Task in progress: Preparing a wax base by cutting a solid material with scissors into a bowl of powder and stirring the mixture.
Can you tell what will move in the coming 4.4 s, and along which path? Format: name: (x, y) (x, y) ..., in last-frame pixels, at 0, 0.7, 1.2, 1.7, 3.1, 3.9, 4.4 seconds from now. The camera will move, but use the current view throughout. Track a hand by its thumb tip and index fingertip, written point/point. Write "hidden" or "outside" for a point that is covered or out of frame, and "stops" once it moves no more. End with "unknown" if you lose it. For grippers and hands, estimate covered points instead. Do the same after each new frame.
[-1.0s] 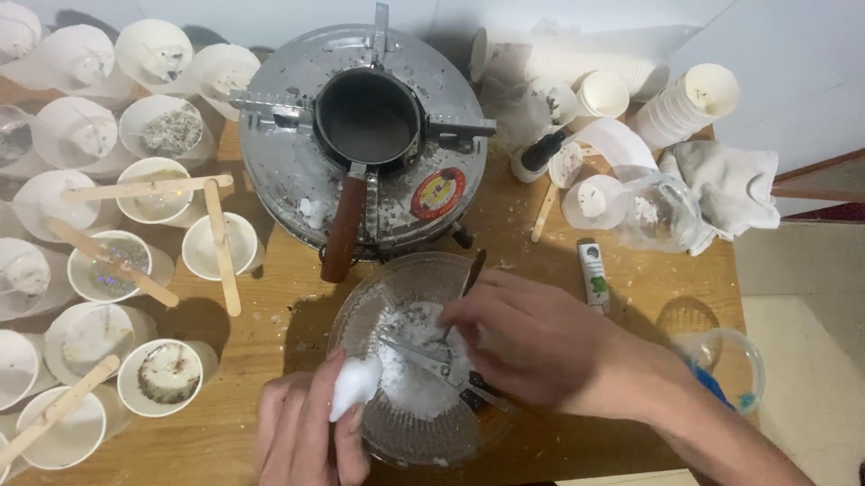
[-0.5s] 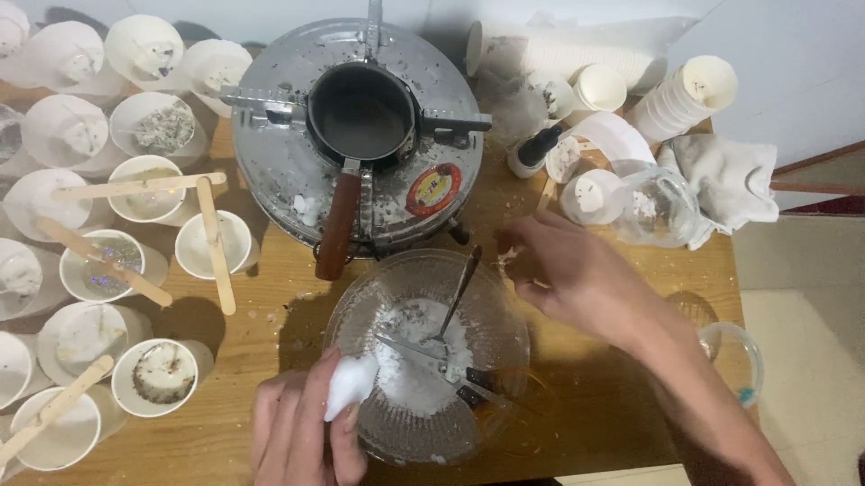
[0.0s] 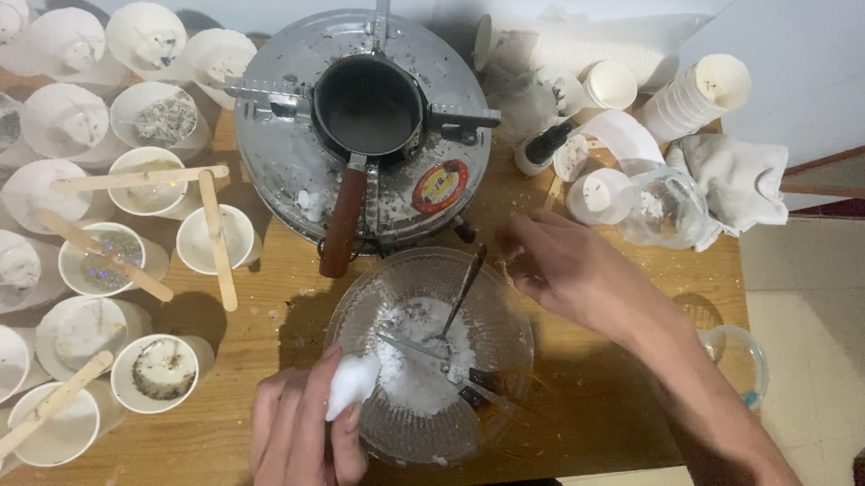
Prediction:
white wax chunk: (353, 382) (349, 384) (337, 393) (335, 391) (340, 386) (343, 382) (421, 385)
clear ribbed bowl of white powder: (428, 355) (428, 355) (428, 355) (428, 355) (428, 355) (428, 355) (464, 346)
left hand: (346, 409)/(339, 357) (346, 410)/(336, 357) (331, 417)/(324, 361) (330, 411)/(323, 362) (333, 413)/(325, 359) (341, 407)/(332, 357) (422, 419)/(414, 358)
right hand: (510, 272)/(517, 266) (504, 300)/(513, 276) (514, 276)/(533, 239) (511, 267)/(520, 253) (509, 273)/(506, 265) (465, 390)/(443, 309) (538, 402)/(566, 324)

